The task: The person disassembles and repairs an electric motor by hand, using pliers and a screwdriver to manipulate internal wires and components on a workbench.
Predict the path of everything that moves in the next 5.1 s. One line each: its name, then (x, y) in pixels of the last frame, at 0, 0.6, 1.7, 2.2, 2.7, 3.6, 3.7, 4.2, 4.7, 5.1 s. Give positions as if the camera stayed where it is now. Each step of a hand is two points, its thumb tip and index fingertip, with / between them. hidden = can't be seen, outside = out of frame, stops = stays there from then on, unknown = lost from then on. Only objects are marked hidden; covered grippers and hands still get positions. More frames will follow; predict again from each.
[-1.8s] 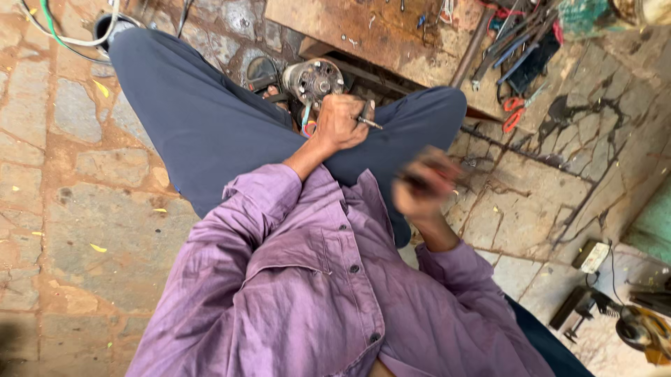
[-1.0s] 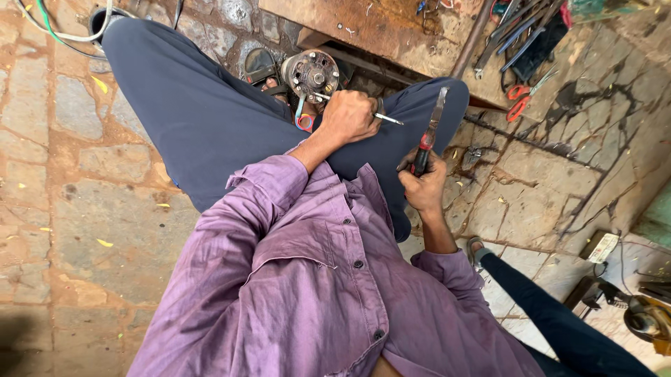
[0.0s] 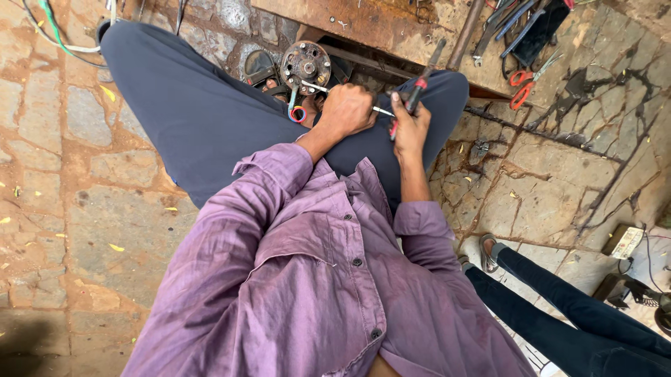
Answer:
cylindrical electric motor with coloured wires: (306, 66) (306, 66) (306, 66) (306, 66) (316, 74) (310, 72) (307, 72) (293, 61) (299, 67) (301, 69)
red-handled pliers: (419, 86) (421, 64) (418, 128) (365, 126) (329, 110) (316, 92) (317, 94) (332, 80) (333, 81) (322, 89)
thin screwdriver: (367, 106) (357, 88) hidden hidden (299, 52) (299, 55) (297, 56) (284, 78) (286, 86) (289, 83)
left hand: (375, 111)/(360, 106) (377, 84)/(363, 89) (327, 58)/(315, 76) (282, 49)/(286, 69) (312, 67)/(300, 55) (312, 68)/(301, 52) (310, 68)/(297, 51) (301, 101)/(287, 71) stops
right hand: (395, 96)/(396, 99) (387, 80)/(396, 81) (402, 156)/(411, 124) (372, 160)/(363, 132) (350, 150)/(351, 128) (344, 123)/(357, 117) (346, 124)/(358, 118) (347, 93)/(358, 96) (338, 92)/(348, 97) (352, 109)/(361, 109)

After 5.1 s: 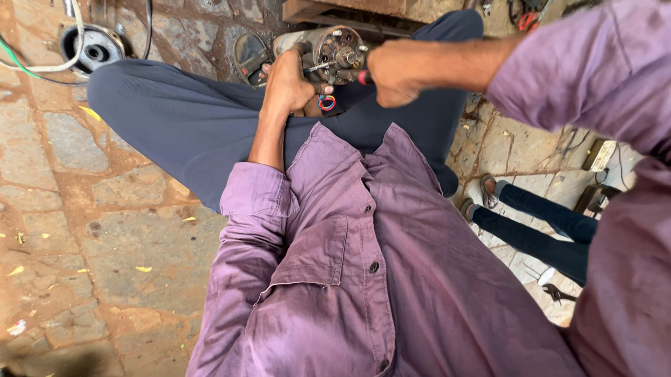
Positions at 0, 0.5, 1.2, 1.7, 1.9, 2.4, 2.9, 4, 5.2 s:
cylindrical electric motor with coloured wires: (329, 54) (330, 47) (329, 54) (324, 54) (322, 55) (323, 53) (318, 56) (319, 51) (331, 35)
red-handled pliers: (363, 76) (388, 70) outside outside outside stops
thin screwdriver: (311, 69) (310, 66) (280, 56) (273, 58) (274, 59) (276, 58) (277, 56) hidden outside
left hand: (332, 92)/(310, 50) (332, 88)/(309, 39) (318, 80)/(299, 38) (301, 81)/(287, 61) (300, 84)/(287, 62) (299, 85)/(286, 61) (293, 88)/(278, 68) (233, 2)/outside (331, 13)/(323, 3)
right hand: (396, 93)/(402, 88) (418, 82)/(390, 73) (420, 19)/(418, 6) outside outside (506, 7)/outside (504, 12)/outside (417, 6)/outside unknown

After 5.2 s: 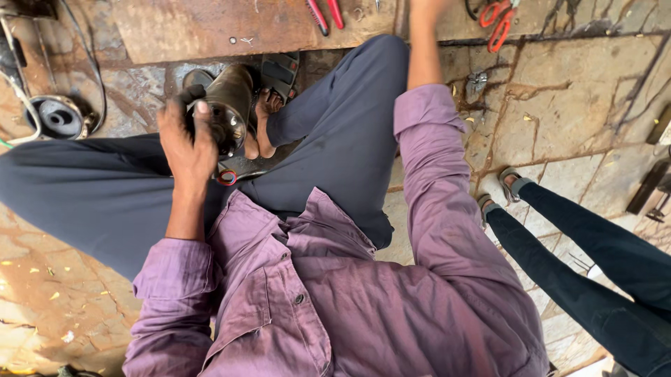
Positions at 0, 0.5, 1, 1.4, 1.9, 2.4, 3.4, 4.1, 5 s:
cylindrical electric motor with coloured wires: (224, 111) (221, 111) (223, 112) (226, 115) (226, 117) (222, 135) (227, 137) (221, 140) (203, 182)
dark metal long-nose pliers: hidden hidden hidden outside outside (491, 3) (177, 212) (170, 199) (170, 206)
left hand: (202, 104)/(196, 91) (183, 102)/(198, 96) (184, 104)/(199, 96) (185, 107)/(199, 99) (190, 104)/(199, 102) (169, 123)/(173, 108) (76, 233)/(136, 186) (113, 205)/(130, 171) (165, 248)/(173, 188)

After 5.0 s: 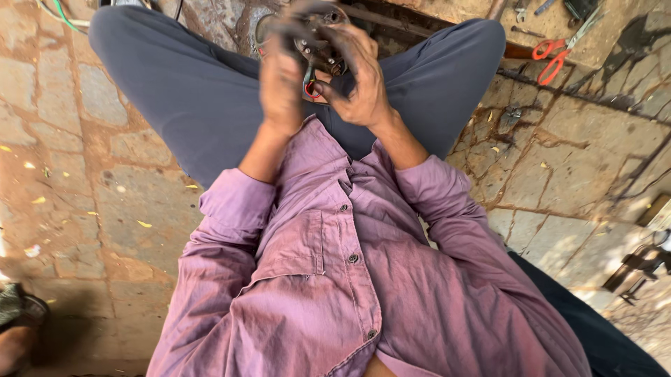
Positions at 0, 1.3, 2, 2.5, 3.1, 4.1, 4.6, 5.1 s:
cylindrical electric motor with coloured wires: (321, 42) (328, 30) (342, 31) (341, 41) (345, 44) (326, 37) (322, 24) (318, 24)
dark metal long-nose pliers: (304, 31) (325, 125) (285, 106) (282, 92) (285, 86) (346, 52) outside outside
left hand: (285, 65)/(304, 25) (346, 54)/(336, 18) (360, 42)/(333, 20) (365, 48)/(350, 21) (366, 50)/(343, 27) (286, 17)/(281, 24) (315, 55)/(309, 59) (307, 66)/(312, 70)
right hand: (322, 81)/(330, 35) (388, 65)/(414, 35) (371, 92)/(382, 50) (368, 89)/(370, 62) (383, 54)/(386, 57) (423, 7)/outside unknown

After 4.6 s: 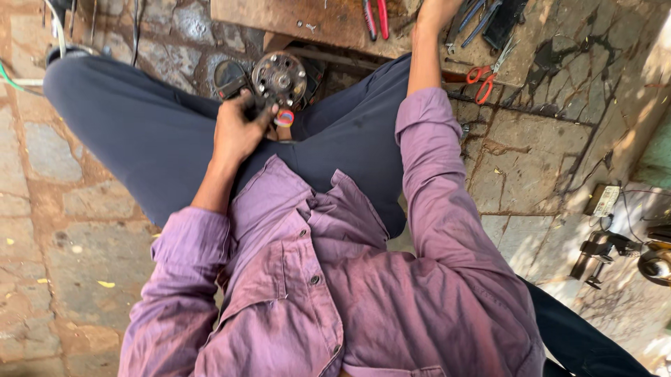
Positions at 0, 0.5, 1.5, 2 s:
dark metal long-nose pliers: (381, 24) outside outside outside
left hand: (276, 106)/(270, 109) (268, 115)/(274, 117) (217, 106)/(222, 110) (214, 113)/(218, 116)

